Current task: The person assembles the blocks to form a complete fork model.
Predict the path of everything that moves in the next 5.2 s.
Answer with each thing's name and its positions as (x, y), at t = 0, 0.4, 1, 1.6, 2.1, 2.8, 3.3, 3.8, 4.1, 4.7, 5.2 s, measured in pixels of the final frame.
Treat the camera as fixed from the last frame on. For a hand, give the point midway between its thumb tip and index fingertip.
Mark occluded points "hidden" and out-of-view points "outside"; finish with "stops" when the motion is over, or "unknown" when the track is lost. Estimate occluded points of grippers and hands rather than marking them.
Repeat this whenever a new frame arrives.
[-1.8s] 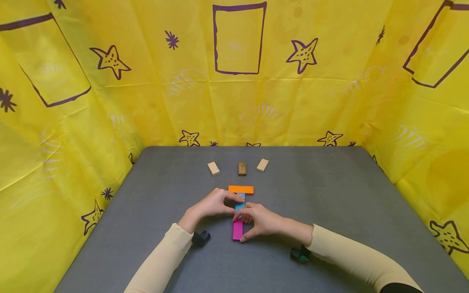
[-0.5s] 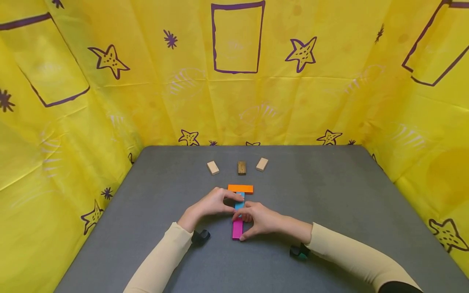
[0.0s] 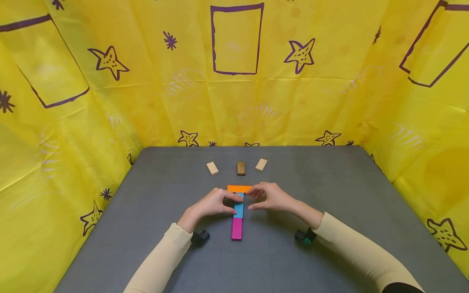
right hand: (246, 204) (254, 186) (262, 169) (265, 167) (262, 167) (262, 166) (261, 166) (262, 167) (262, 166) (259, 168) (255, 172)

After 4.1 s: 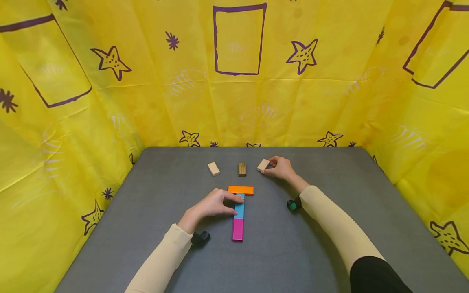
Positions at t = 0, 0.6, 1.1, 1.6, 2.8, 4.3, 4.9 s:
light wooden block: (263, 165) (260, 167) (256, 171) (255, 175) (254, 179) stops
right hand: (263, 167) (260, 169) (257, 173) (255, 176) (254, 181) stops

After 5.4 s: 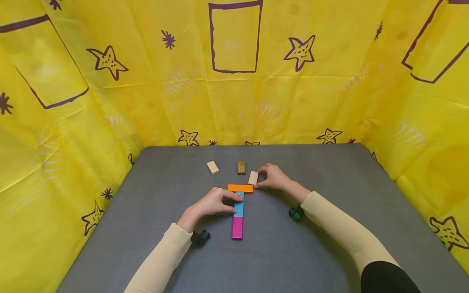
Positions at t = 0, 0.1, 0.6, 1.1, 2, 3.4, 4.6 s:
right hand: (254, 181) (254, 181) (254, 174) (247, 165) (240, 166) (239, 168) (239, 171)

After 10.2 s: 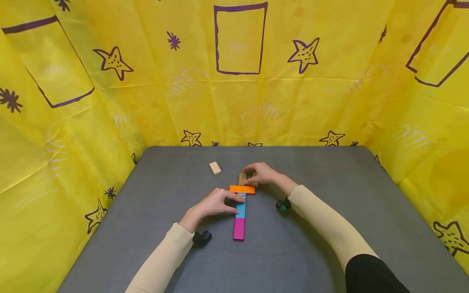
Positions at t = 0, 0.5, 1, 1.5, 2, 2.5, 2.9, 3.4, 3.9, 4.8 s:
left hand: (239, 209) (240, 209) (240, 209) (240, 209) (240, 209) (238, 205) (224, 183) (213, 169) stops
right hand: (241, 177) (246, 176) (249, 182) stops

